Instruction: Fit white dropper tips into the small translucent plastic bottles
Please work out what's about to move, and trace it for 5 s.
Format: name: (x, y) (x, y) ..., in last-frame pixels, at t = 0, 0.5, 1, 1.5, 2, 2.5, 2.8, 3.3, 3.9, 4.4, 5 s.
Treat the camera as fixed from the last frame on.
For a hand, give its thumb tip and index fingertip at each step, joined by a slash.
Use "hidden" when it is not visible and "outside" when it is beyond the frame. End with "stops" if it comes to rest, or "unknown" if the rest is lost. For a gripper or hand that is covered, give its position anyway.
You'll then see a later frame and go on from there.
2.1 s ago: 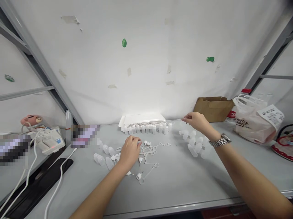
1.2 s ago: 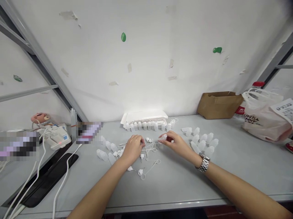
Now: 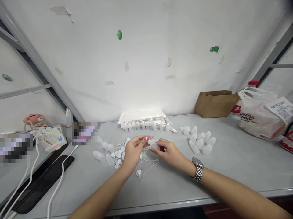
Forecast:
thin white cap tether with ring: (147, 141) (149, 143) (151, 142) (152, 135) (153, 132) (154, 138) (151, 142) (146, 150) hidden hidden (153, 133)
left hand: (148, 136)/(150, 137) (151, 139)/(152, 138) (152, 139)/(155, 137) (147, 135)/(152, 135) (148, 137)/(152, 137) (151, 138)/(156, 137) (149, 136)/(156, 137) (146, 134)/(153, 136) (151, 138)/(158, 136) (148, 136)/(153, 134) (151, 138)/(156, 137)
right hand: (152, 149)/(157, 154) (155, 147)/(154, 148) (158, 146)/(154, 141) (156, 145)/(153, 137) (154, 147)/(151, 140) (153, 146)/(151, 147) (152, 141)/(157, 153) (155, 148)/(152, 143) (150, 150)/(154, 158) (152, 146)/(153, 145) (151, 146)/(155, 152)

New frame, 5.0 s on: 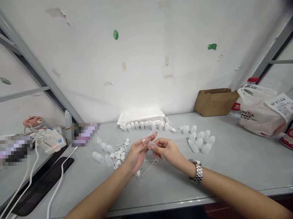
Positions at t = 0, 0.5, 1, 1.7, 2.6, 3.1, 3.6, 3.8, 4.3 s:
small translucent plastic bottle: (152, 144) (150, 143) (151, 143) (154, 143) (153, 139) (160, 130) (151, 141) (147, 142) (151, 142)
thin white cap tether with ring: (151, 133) (144, 130) (140, 134) (142, 138) (147, 143) (152, 133) (146, 148) (143, 149) hidden
white dropper tip: hidden hidden hidden hidden hidden (135, 145) (137, 137) (140, 139) (144, 140)
left hand: (148, 139)/(154, 137) (146, 135)/(154, 134) (148, 138)/(152, 139) (147, 137)/(151, 139) (145, 133)/(152, 131) (137, 141)/(139, 138) (137, 133)/(137, 133) (140, 134)/(139, 134) (143, 136)/(145, 135)
right hand: (149, 146)/(154, 152) (148, 146)/(149, 147) (153, 143)/(157, 155) (152, 145)/(153, 145) (156, 139)/(155, 146) (163, 129)/(161, 132) (155, 139)/(156, 146) (151, 144)/(151, 149) (153, 146)/(152, 143)

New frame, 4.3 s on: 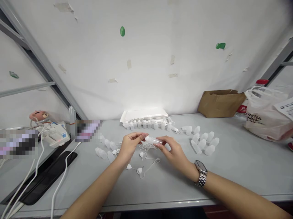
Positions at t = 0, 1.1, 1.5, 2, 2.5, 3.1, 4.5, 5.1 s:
small translucent plastic bottle: (154, 141) (155, 140) (156, 140) (156, 142) (156, 144) (152, 148) (157, 142) (157, 142)
thin white cap tether with ring: hidden hidden (153, 132) hidden hidden hidden (148, 150) (147, 149)
white dropper tip: (147, 139) (149, 139) (149, 139) (150, 139) (151, 141) (147, 147) (149, 138) (149, 138)
right hand: (157, 144)/(155, 141) (157, 140)/(157, 143) (156, 142)/(157, 141) (155, 143)/(157, 146) (155, 146)/(158, 150) (152, 149)/(159, 156) (158, 145)/(157, 144) (158, 145)/(158, 145)

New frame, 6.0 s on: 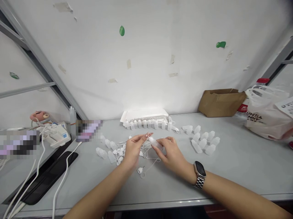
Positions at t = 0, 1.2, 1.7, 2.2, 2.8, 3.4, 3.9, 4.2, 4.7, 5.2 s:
small translucent plastic bottle: (155, 142) (177, 120) stops
small translucent plastic bottle: (185, 128) (185, 128) (184, 126) (177, 127) (161, 128) (154, 135) (154, 136) (154, 136) (155, 139) (154, 141)
thin white cap tether with ring: hidden hidden hidden hidden (153, 149) (148, 140) (146, 139) (147, 141) (148, 144) (148, 147)
left hand: (149, 135)/(151, 135) (138, 142)/(141, 143) (140, 156)/(143, 151) (144, 150)/(148, 149) (154, 145)/(153, 146) (148, 136)/(147, 137) (146, 133)/(144, 136) (148, 136)/(145, 136) (152, 139)/(151, 136) (149, 136)/(151, 136)
right hand: (155, 147)/(156, 149) (185, 125)/(186, 124) (188, 128)/(185, 126) (190, 117)/(191, 116) (166, 126)/(165, 125) (162, 131)/(162, 133) (159, 136)/(163, 135) (161, 135)/(164, 134) (158, 143)/(162, 139) (158, 146)/(155, 141)

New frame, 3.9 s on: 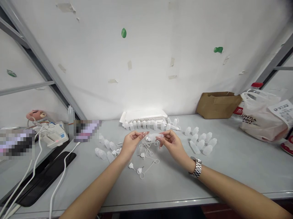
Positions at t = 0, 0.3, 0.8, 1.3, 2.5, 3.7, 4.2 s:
small translucent plastic bottle: (155, 136) (155, 136) (156, 140) (155, 142) (152, 141) (153, 142) (153, 137)
thin white cap tether with ring: (146, 139) (147, 141) (148, 144) (148, 148) (147, 147) (146, 146) (145, 138)
left hand: (146, 134)/(144, 137) (147, 137)/(145, 137) (152, 140)/(151, 137) (149, 136)/(151, 136) (147, 137)/(150, 136) (147, 137)/(151, 135) (145, 133)/(150, 131)
right hand: (159, 137)/(162, 136) (160, 136)/(164, 135) (158, 143)/(161, 139) (158, 146)/(155, 141) (157, 146)/(152, 144) (155, 146)/(153, 143) (154, 143)/(155, 143)

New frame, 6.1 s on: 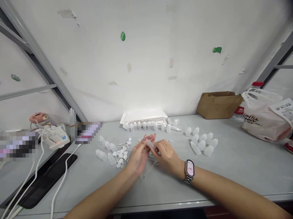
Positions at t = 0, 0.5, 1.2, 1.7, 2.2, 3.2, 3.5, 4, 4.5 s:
small translucent plastic bottle: (151, 144) (152, 141) (156, 135) (154, 136) (153, 142) stops
thin white cap tether with ring: hidden (147, 149) (154, 143) (147, 139) (148, 144) (149, 148) (147, 147) stops
right hand: (152, 147)/(152, 150) (151, 144)/(152, 141) (159, 140)/(158, 139) (156, 141)/(156, 141) (155, 149)/(154, 146) (153, 142)/(154, 149) (151, 146)/(152, 144) (154, 140)/(152, 145) (153, 141)/(153, 145)

